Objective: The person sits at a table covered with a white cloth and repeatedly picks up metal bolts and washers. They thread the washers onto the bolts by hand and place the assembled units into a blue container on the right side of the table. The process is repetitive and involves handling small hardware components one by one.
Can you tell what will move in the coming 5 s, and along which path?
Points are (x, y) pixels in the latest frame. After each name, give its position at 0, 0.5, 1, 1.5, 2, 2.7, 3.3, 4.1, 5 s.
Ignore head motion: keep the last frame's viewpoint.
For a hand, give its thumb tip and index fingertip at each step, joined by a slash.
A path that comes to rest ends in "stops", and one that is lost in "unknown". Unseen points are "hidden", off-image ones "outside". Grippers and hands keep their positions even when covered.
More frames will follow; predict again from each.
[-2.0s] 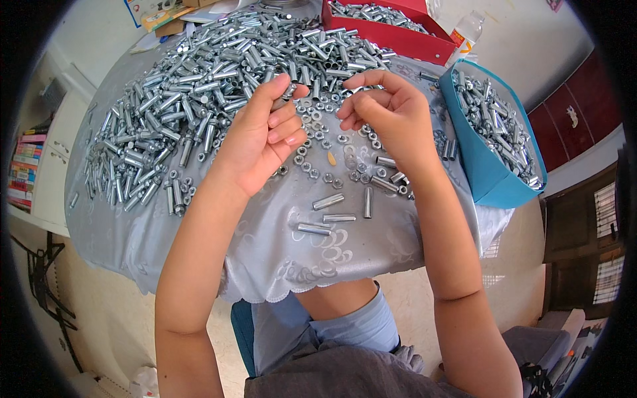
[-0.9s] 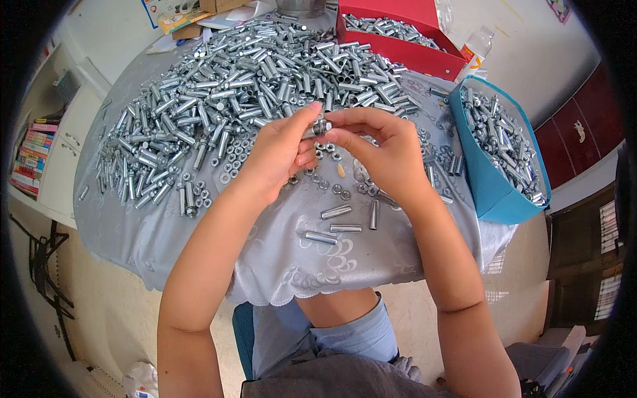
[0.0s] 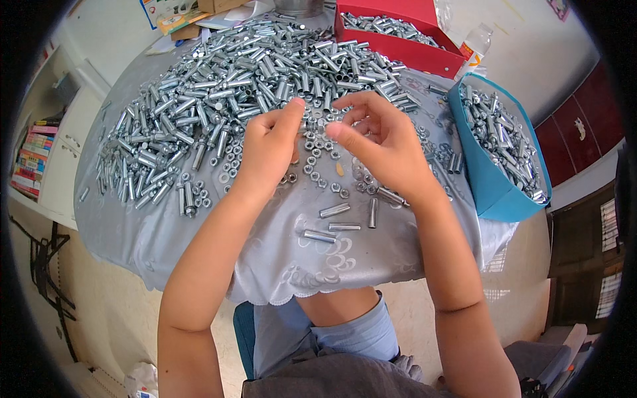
silver sleeved anchor bolt: (308, 125) (311, 128) (310, 130) (315, 135) (319, 140) (322, 142) (319, 140) (332, 210) hidden
silver hex nut: (321, 125) (324, 128) (322, 131) (324, 136) (326, 141) (329, 144) (329, 142) hidden hidden
left hand: (299, 100)/(297, 140) (306, 103)/(299, 143) (307, 101)/(300, 142) (311, 105)/(302, 147) (315, 108)/(304, 151) (320, 112)/(303, 153) (318, 108)/(309, 152) (344, 225)/(343, 215) (285, 129)/(293, 105)
right hand: (335, 133)/(337, 120) (330, 142)/(334, 117) (328, 150)/(331, 118) (332, 148)/(336, 127) (329, 153)/(340, 143) (327, 152)/(341, 150) (325, 149)/(337, 153) (405, 75)/(399, 116) (364, 121)/(370, 119)

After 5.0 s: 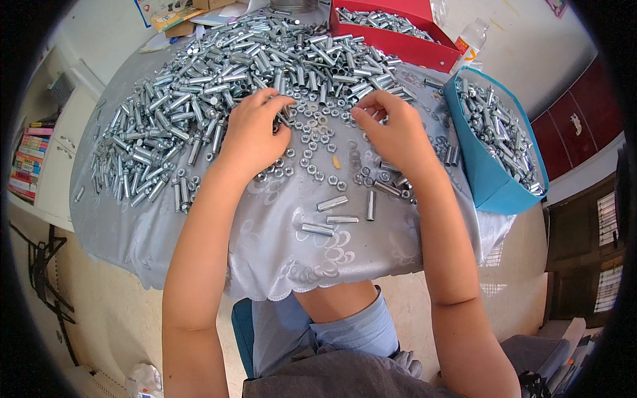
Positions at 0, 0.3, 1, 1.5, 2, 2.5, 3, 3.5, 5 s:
silver threaded bolt: hidden hidden (290, 115) (326, 114) (316, 119) (308, 100) (316, 107) (318, 103) (303, 106)
silver tubular sleeve: hidden hidden hidden (363, 94) (327, 120) (312, 99) (320, 106) (321, 103) (305, 105)
left hand: (279, 125)/(287, 100) (281, 124)/(289, 103) (281, 124)/(280, 113) (313, 120)/(316, 112) (326, 127)/(326, 107) (293, 101)/(295, 95) (307, 106)/(308, 102) (303, 101)/(308, 97) (299, 85)/(284, 127)
right hand: (359, 115)/(365, 113) (375, 117)/(383, 107) (376, 122)/(376, 106) (362, 99)/(358, 90) (333, 124)/(330, 114) (296, 281)/(260, 335) outside (336, 125)/(342, 111) (363, 134)/(358, 127)

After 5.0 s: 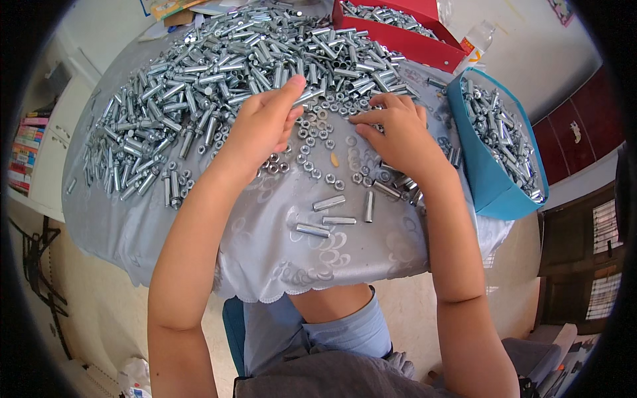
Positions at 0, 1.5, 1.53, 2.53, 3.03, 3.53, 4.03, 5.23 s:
silver threaded bolt: (303, 99) (314, 107) (314, 107) (312, 107) (321, 109) (326, 112) stops
silver tubular sleeve: (306, 98) (317, 106) (317, 106) (314, 106) (323, 108) stops
flat silver washer: hidden hidden hidden (354, 148) (349, 108) (343, 108) (349, 109) (344, 108)
left hand: (300, 76)/(282, 119) (315, 87)/(293, 125) (316, 88)/(294, 126) (316, 88)/(293, 124) (318, 94)/(316, 130) (326, 92)/(314, 137) (330, 94)/(307, 134) (326, 92)/(308, 134)
right hand: (364, 131)/(358, 123) (357, 132)/(357, 124) (356, 131)/(356, 123) (358, 141)/(357, 134) (355, 107)/(349, 99) (351, 105)/(344, 96) (357, 102)/(343, 101) (358, 103)/(344, 101)

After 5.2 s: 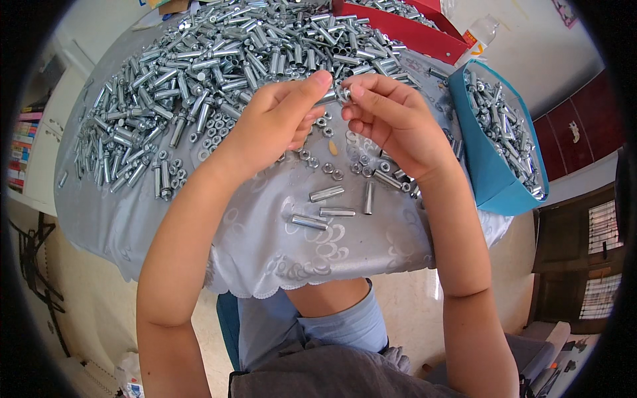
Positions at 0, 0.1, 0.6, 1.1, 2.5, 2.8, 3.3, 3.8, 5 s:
silver threaded bolt: (326, 97) (326, 94) (322, 95) (317, 104) (321, 117) (319, 111) (307, 99) (306, 101) (303, 104)
silver tubular sleeve: (326, 97) (326, 94) (322, 95) (317, 104) (321, 117) (319, 111) (305, 99) stops
flat silver washer: (344, 94) (345, 90) (335, 90) (329, 103) hidden hidden (312, 99) (312, 100) (310, 104)
silver hex nut: hidden hidden hidden hidden hidden (329, 122) (327, 97) (322, 100) (318, 106)
left hand: (326, 76)/(306, 120) (326, 71)/(307, 118) (324, 64)/(303, 118) (325, 69)/(320, 120) (325, 100)/(323, 117) (320, 95)/(323, 110) (307, 78)/(311, 99) (306, 68)/(301, 107) (297, 73)/(293, 100)
right hand: (360, 88)/(345, 86) (360, 85)/(346, 85) (342, 107)/(344, 87) (336, 118)/(339, 100) (335, 138)/(341, 125) (336, 134)/(339, 117) (331, 112)/(331, 87) (326, 115)/(327, 93) (320, 115)/(322, 108)

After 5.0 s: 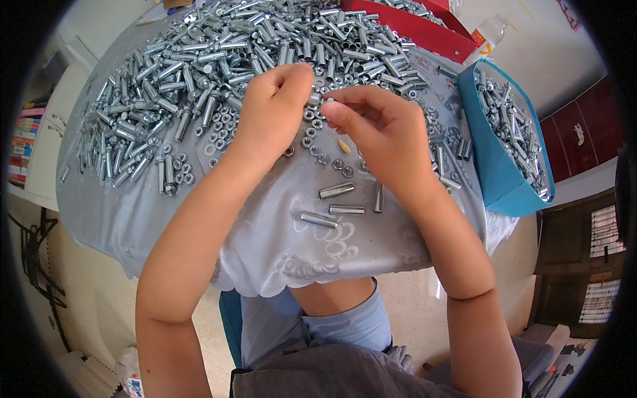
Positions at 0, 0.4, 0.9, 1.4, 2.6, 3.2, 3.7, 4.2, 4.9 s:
silver threaded bolt: (313, 99) (316, 99) (315, 101) (308, 97) (318, 103) (318, 105) (325, 110) (320, 132) (313, 170)
silver tubular sleeve: (313, 99) (316, 99) (314, 101) (307, 97) (318, 103) hidden hidden hidden (314, 166)
left hand: (307, 68)/(302, 95) (310, 70)/(304, 103) (308, 70)/(305, 103) (303, 64)/(308, 95) (315, 73)/(304, 107) (316, 72)/(307, 107) (321, 74)/(310, 109) (326, 73)/(314, 110) (347, 165)/(331, 156)
right hand: (330, 111)/(332, 103) (333, 99)/(334, 120) (331, 111)/(334, 97) (332, 113)/(345, 94) (327, 114)/(343, 113) (325, 119)/(340, 120) (325, 126)/(345, 130) (328, 116)/(346, 134) (422, 48)/(408, 78)

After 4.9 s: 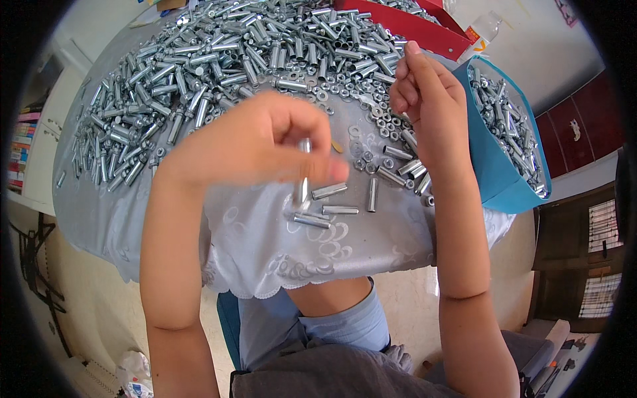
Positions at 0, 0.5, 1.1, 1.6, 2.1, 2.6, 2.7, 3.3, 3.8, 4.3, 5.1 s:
silver threaded bolt: hidden hidden hidden hidden hidden hidden hidden (349, 79) (348, 85) (344, 91) (325, 105)
silver tubular sleeve: hidden hidden hidden hidden hidden hidden hidden (308, 92) (307, 99) (328, 103) (302, 76)
left hand: (337, 166)/(321, 156) (259, 31)/(238, 36) (303, 79)/(308, 64) (320, 77)/(308, 67) (326, 65)/(310, 55) (326, 69)/(318, 63) (323, 65)/(313, 60) (339, 85)/(335, 79) (335, 106)/(326, 100) (349, 107)/(338, 94) (327, 46)/(345, 69)
right hand: (413, 45)/(399, 75) (401, 48)/(387, 79) (394, 68)/(391, 73) (389, 70)/(385, 65) (392, 63)/(388, 58) (388, 69)/(386, 65) (388, 68)/(386, 64) (369, 82)/(367, 74) (371, 75)/(369, 65) (357, 92)/(355, 74) (327, 125)/(330, 118)

